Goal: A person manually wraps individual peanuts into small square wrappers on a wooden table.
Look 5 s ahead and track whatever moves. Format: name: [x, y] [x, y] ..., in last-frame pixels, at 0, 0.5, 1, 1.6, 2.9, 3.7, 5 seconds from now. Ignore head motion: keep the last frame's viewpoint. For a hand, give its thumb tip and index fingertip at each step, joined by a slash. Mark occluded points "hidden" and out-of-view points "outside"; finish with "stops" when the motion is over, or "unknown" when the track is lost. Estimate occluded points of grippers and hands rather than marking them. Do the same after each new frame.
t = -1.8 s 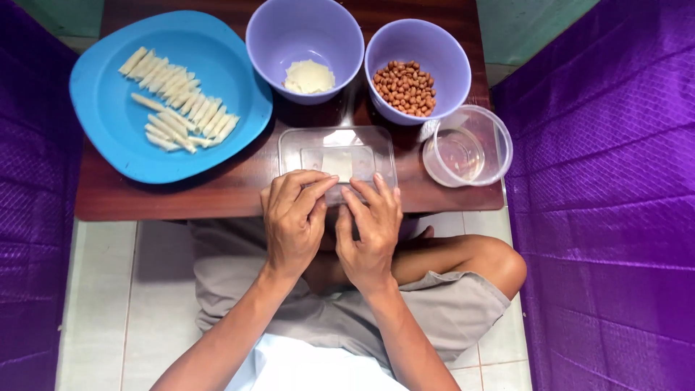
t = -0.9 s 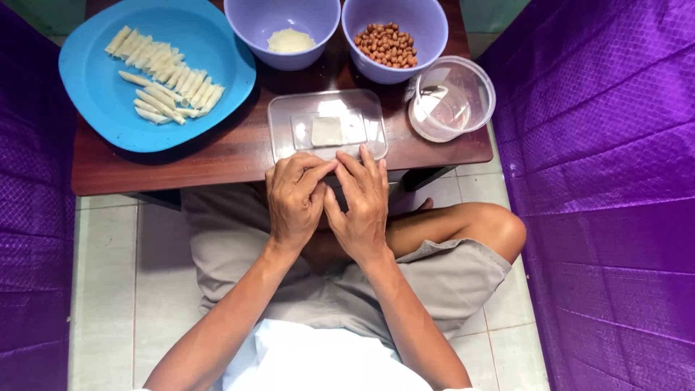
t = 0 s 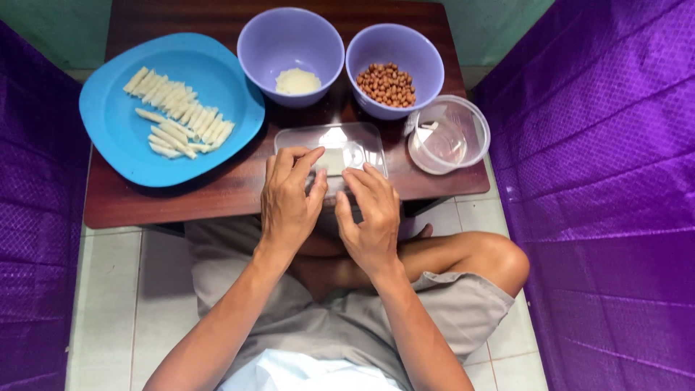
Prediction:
small white pastry wrapper: [331, 162] [334, 159] [327, 165] [333, 158] [322, 169] [331, 180] [321, 167]
left hand: [321, 172]/[322, 150] [333, 155]/[338, 152] [323, 146]/[337, 133] [323, 150]/[322, 127] [317, 186]/[316, 170] [325, 168]/[332, 162] [304, 179]/[315, 172]
right hand: [338, 192]/[342, 172] [341, 165]/[345, 137] [343, 159]/[345, 136] [348, 166]/[352, 142] [336, 183]/[330, 159] [346, 180]/[351, 148] [331, 171]/[333, 137]

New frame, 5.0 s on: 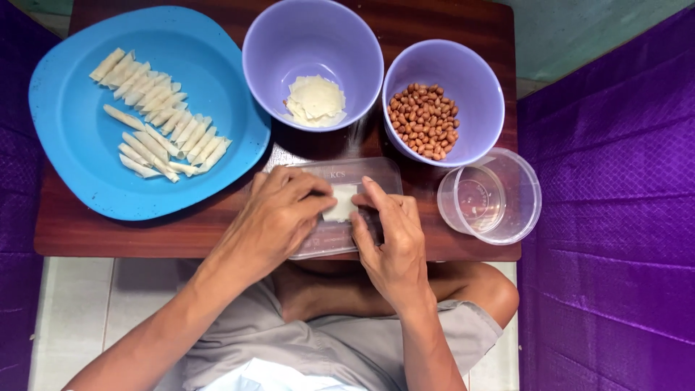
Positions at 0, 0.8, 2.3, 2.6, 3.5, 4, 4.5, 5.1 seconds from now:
small white pastry wrapper: [341, 203] [364, 197] [364, 197] [364, 197] [347, 194] stops
reddish-brown peanut: hidden hidden hidden [467, 102] [343, 207] hidden hidden hidden
left hand: [318, 214]/[333, 206] [354, 181]/[380, 157] [401, 157]/[410, 146] [399, 158]/[411, 138] [330, 217]/[337, 213] [336, 218]/[341, 214] [335, 221]/[337, 218] [336, 221]/[337, 219]
right hand: [354, 213]/[362, 176] [432, 187]/[439, 157] [459, 124]/[457, 121] [480, 107]/[478, 110] [354, 212]/[343, 206] [351, 213]/[346, 208] [350, 222]/[345, 216] [347, 218]/[343, 215]

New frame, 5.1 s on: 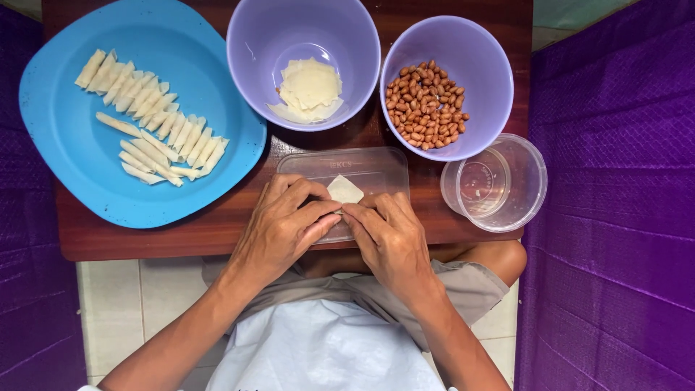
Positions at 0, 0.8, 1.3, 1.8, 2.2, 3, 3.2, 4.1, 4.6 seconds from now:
small white pastry wrapper: [344, 192] [345, 192] [344, 194] [343, 194] [338, 190] [339, 191] [339, 190] [325, 185] [322, 185]
left hand: [336, 215]/[337, 213] [335, 213]/[337, 211] [334, 214]/[336, 212] [331, 212]/[336, 209] [329, 211]/[334, 208] [331, 210]/[331, 207] [332, 209]/[332, 207] [322, 201]/[321, 195] [320, 198]/[317, 192]
right hand: [347, 212]/[342, 210] [347, 211]/[342, 207] [345, 213]/[342, 212] [340, 215]/[338, 214] [341, 207]/[342, 209] [341, 208]/[339, 206] [341, 205]/[342, 206] [331, 196]/[329, 196] [334, 192]/[328, 190]

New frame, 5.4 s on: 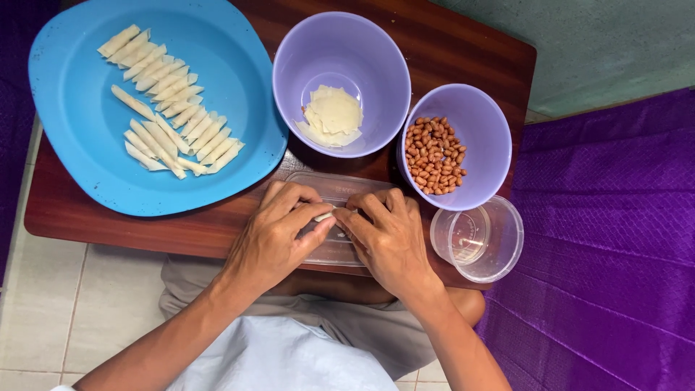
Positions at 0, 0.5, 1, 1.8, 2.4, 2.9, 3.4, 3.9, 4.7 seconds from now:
small white pastry wrapper: [324, 216] [381, 242] [391, 261] [446, 273] [452, 264] [446, 261] [447, 262] [448, 262] [451, 268]
left hand: [329, 219]/[329, 211] [373, 243]/[382, 226] [394, 266]/[403, 250] [445, 279]/[447, 275] [462, 270]/[456, 268] [453, 265]/[451, 266] [455, 265]/[452, 265] [457, 266]/[454, 266] [462, 272]/[456, 271]
right hand: [342, 214]/[340, 217] [383, 240]/[372, 247] [392, 253]/[382, 263] [498, 296]/[503, 287] [511, 270]/[482, 254] [514, 277]/[481, 258] [513, 274]/[483, 259] [505, 305]/[469, 267] [507, 288]/[503, 283]

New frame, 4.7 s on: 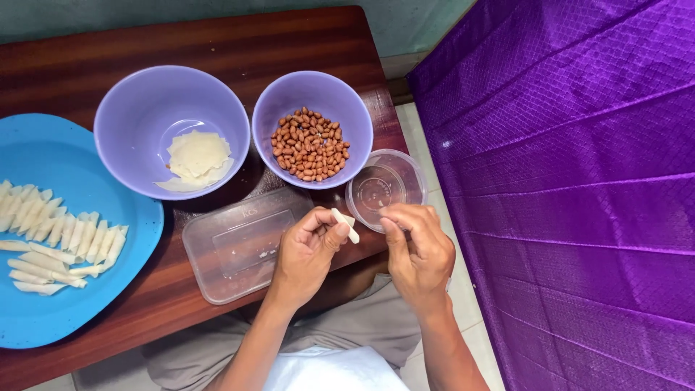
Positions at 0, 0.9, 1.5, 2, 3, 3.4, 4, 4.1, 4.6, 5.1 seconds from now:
small white pastry wrapper: [345, 226] [327, 227] [322, 234] [321, 239] [262, 256] [201, 274] [110, 283] [88, 283] outside outside
left hand: [353, 224]/[353, 226] [328, 239]/[325, 232] [331, 250]/[322, 237] [320, 249]/[315, 240] [241, 280]/[226, 268] [172, 304]/[159, 291] [58, 311]/[62, 305] [8, 327]/[16, 320] outside outside
right hand: [384, 217]/[379, 215] [342, 258]/[361, 245] [335, 259]/[364, 243] [334, 259]/[363, 239] [265, 279]/[281, 210] [180, 295]/[172, 222] [73, 315]/[13, 270] [45, 314]/outside outside outside

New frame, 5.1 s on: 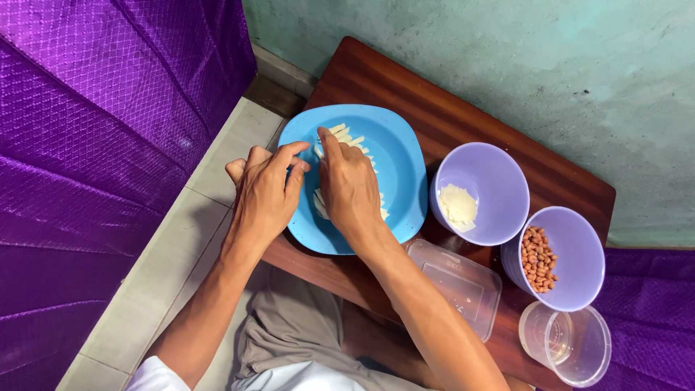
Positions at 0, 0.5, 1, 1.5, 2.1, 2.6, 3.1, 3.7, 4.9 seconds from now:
left hand: [301, 164]/[308, 147] [356, 191]/[366, 172] [533, 284]/[543, 281] [541, 294]/[544, 291] [522, 292]/[527, 287] [501, 295]/[513, 287] [493, 290]/[509, 282] [494, 293]/[510, 284] [493, 305]/[506, 298]
right hand: [329, 161]/[322, 127] [392, 213]/[400, 182] [561, 302]/[567, 285] [517, 288]/[518, 277] [560, 290]/[554, 275] [513, 301]/[522, 283] [502, 298]/[512, 280] [502, 300]/[510, 284] [500, 310]/[507, 296]

